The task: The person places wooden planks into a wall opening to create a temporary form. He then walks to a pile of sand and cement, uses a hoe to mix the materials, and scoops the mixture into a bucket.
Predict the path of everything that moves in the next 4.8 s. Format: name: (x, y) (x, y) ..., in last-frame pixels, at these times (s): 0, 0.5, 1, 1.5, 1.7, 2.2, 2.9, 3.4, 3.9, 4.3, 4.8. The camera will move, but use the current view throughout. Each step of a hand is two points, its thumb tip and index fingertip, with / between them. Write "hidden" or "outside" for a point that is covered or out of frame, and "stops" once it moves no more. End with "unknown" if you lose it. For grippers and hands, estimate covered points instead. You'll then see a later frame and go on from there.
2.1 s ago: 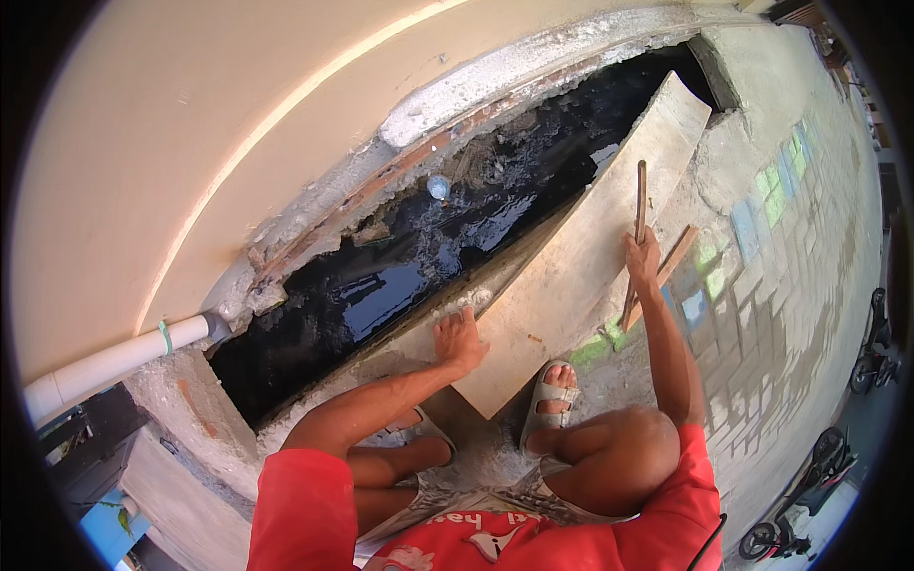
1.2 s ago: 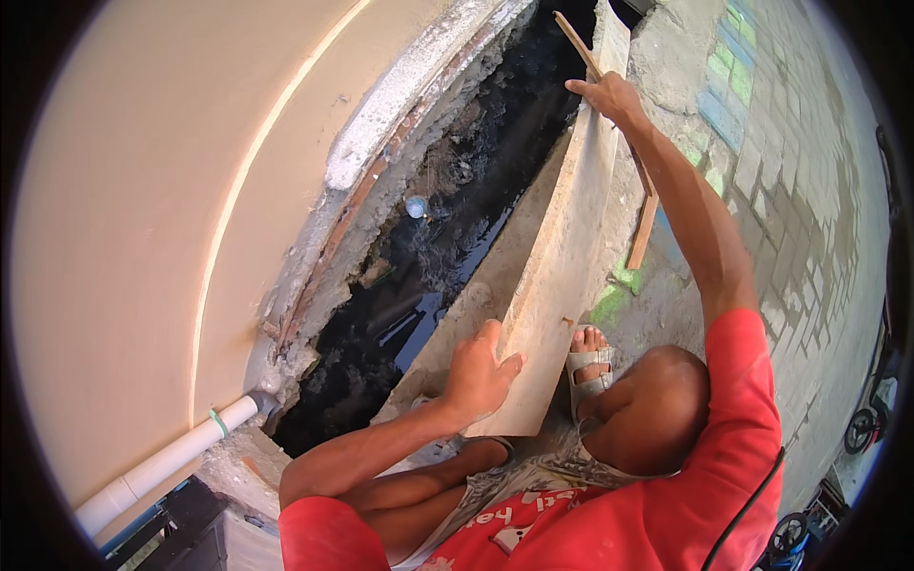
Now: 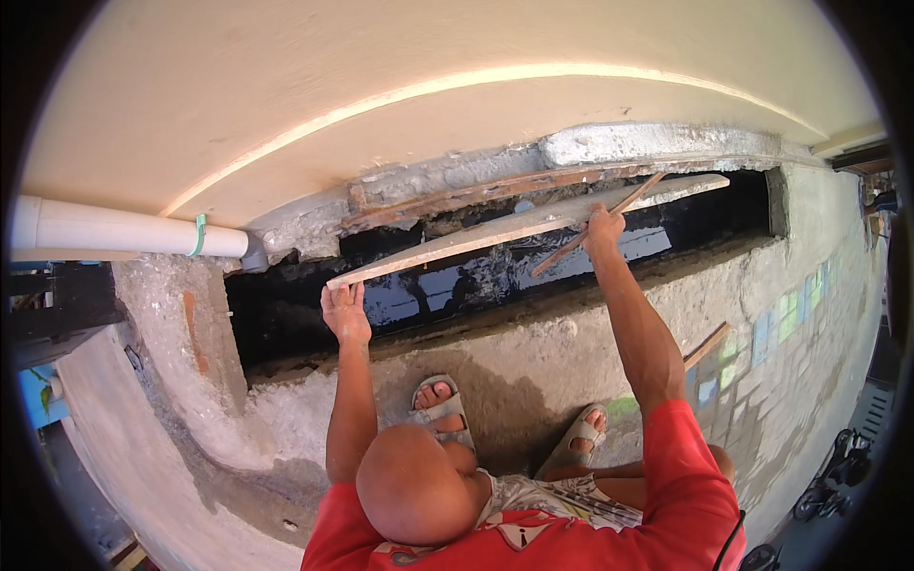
wide pale wooden board: (528, 223) (501, 208) (484, 212) (459, 212) (452, 214) (453, 213) (478, 212) (483, 207) (457, 216) (447, 215) (441, 218)
thin brown wooden stick: (600, 224) (598, 205) (575, 213) (542, 216) (541, 215) (551, 215) (532, 220) (530, 212) (546, 216) (541, 218) (535, 223)
left hand: (344, 283)/(330, 276) (335, 250)/(320, 242) (316, 248)/(302, 246) (288, 251)/(271, 256) (296, 262)/(284, 281) (358, 222)/(362, 232) (365, 226)/(357, 226) (361, 228)/(354, 224) (390, 233)/(416, 225) (377, 234)/(406, 215) (377, 228)/(404, 212)
right hand: (594, 205)/(600, 209) (593, 185)/(597, 189) (571, 192)/(575, 193) (538, 193)/(544, 194) (535, 192)/(542, 193) (540, 193)/(544, 192) (527, 196)/(541, 195) (528, 193)/(540, 198) (539, 192)/(541, 192) (533, 196)/(537, 197) (527, 199)/(532, 199)

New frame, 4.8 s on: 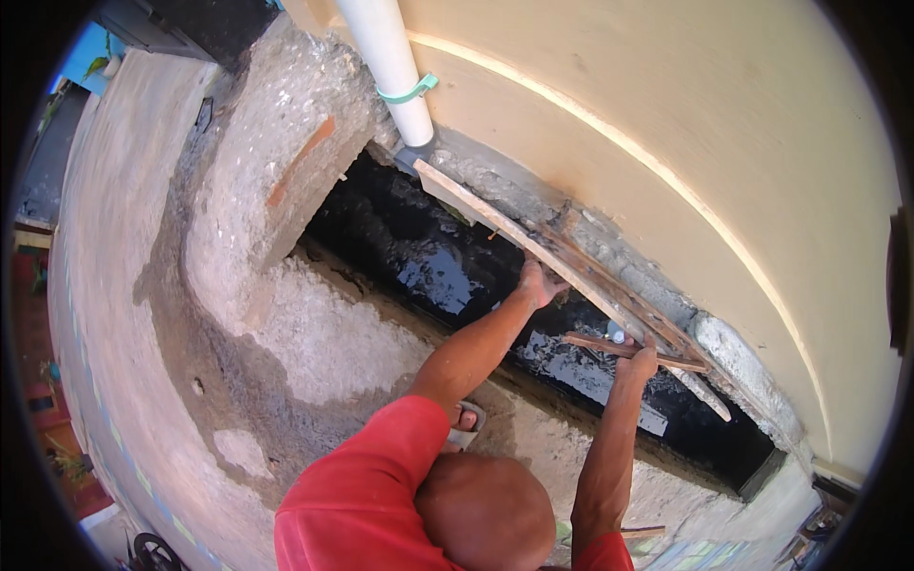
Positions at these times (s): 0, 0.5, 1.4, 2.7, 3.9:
wide pale wooden board: (578, 283) (593, 294) (592, 297) (593, 296) hidden
thin brown wooden stick: (636, 353) (633, 349) (633, 350) (600, 395) (611, 404)
left hand: (527, 240)/(551, 245) (531, 235)/(551, 234) (527, 248)/(542, 258) (554, 246)/(588, 248) unknown
right hand: (649, 332)/(647, 334) (652, 329)/(648, 330) (652, 332)/(646, 332) (602, 374)/(597, 383) (629, 385)/(615, 388)

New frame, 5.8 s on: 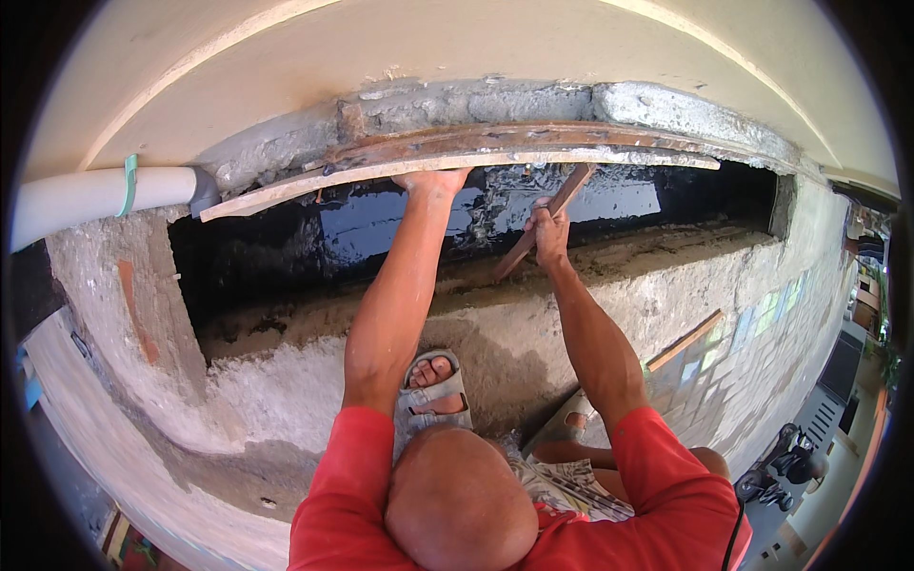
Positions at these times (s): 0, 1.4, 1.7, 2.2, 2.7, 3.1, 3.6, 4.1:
wide pale wooden board: hidden (478, 161) (478, 159) (484, 155) (492, 145) (477, 151) stops
right hand: (537, 209)/(539, 203) (557, 153)/(554, 155) (560, 150)/(559, 148) (547, 154)/(546, 165) (539, 161)/(530, 163) (543, 144)/(546, 144) (628, 179)/(628, 189) (623, 176)/(627, 171)

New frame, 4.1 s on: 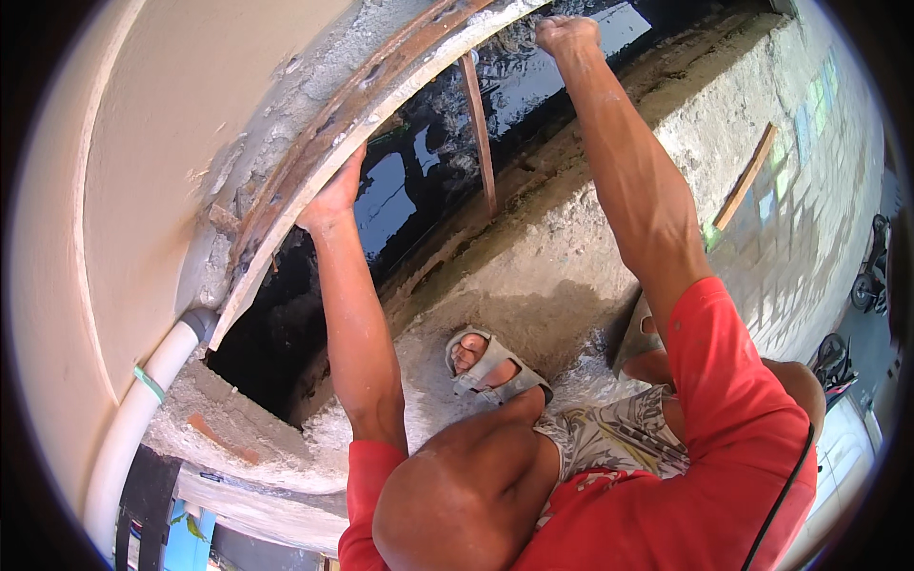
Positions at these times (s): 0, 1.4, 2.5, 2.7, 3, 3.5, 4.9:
wide pale wooden board: (374, 117) (377, 109) (366, 110) (376, 103) (390, 95) (358, 141) (358, 141)
flat brown wooden slat: (745, 177) (745, 177) (734, 166) (760, 163) (709, 124) (477, 252) (371, 230)
left hand: (270, 163)/(309, 115) (276, 165)/(309, 122) (247, 257)/(260, 246) (251, 247)/(266, 240) (252, 251)/(267, 251) (299, 269)/(304, 258) (359, 227)/(357, 235)
right hand: (561, 18)/(559, 11) (476, 42)/(460, 38) (732, 160)/(743, 156) (753, 159)/(763, 156) (709, 142)/(700, 121) (456, 237)/(452, 235) (365, 263)/(358, 246)

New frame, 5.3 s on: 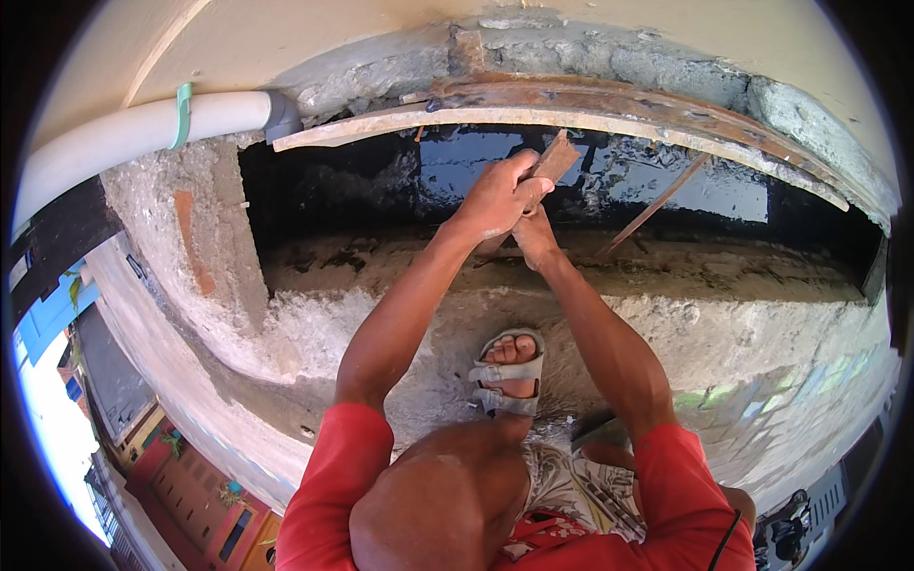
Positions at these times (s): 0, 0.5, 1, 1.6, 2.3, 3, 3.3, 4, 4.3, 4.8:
flat brown wooden slat: (531, 187) (529, 185) (489, 179) (543, 174) (556, 191) (512, 173) (500, 176) (467, 173) stops
left hand: (543, 184)/(532, 183) (555, 157)/(543, 160) (509, 153)/(513, 150) (574, 157)/(560, 171) (536, 160)/(534, 139) (458, 192)/(460, 174) (497, 170)/(487, 147) (473, 135)/(472, 130) stops
right hand: (497, 207)/(495, 196) (510, 198)/(505, 191) (473, 211)/(471, 204) (506, 193)/(504, 194) (541, 193)/(540, 181) (508, 176)/(501, 170) (493, 182)/(490, 184) (464, 183)/(470, 181) stops

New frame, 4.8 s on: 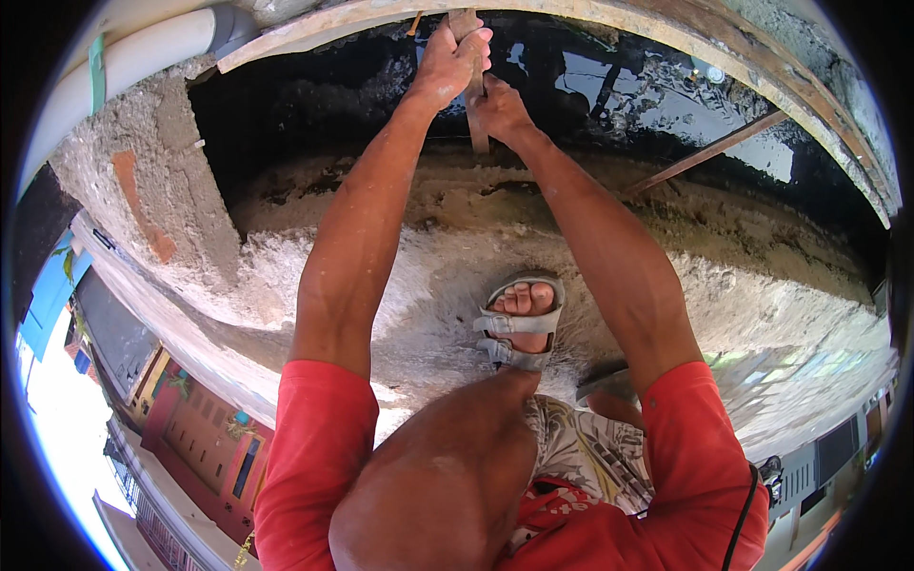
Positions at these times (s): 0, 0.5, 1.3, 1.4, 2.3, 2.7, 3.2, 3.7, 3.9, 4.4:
flat brown wooden slat: (473, 80) (502, 79) (551, 103) (551, 103) (556, 94) (544, 93) stops
left hand: (488, 35)/(482, 28) (525, 31)/(518, 24) (617, 59)/(595, 69) (619, 63)/(593, 69) (592, 94)/(577, 95) (575, 93)/(564, 99) (566, 91)/(562, 99) (565, 95)/(561, 99) (567, 95)/(561, 97) (570, 88)/(560, 89)
right hand: (476, 95)/(481, 89) (508, 96)/(504, 82) (535, 123)/(526, 109) (535, 123)/(525, 109) (675, 69)/(664, 59) outside (600, 17)/(586, 14) (620, 32)/(609, 28) (638, 38)/(626, 35) (594, 23)/(590, 33)

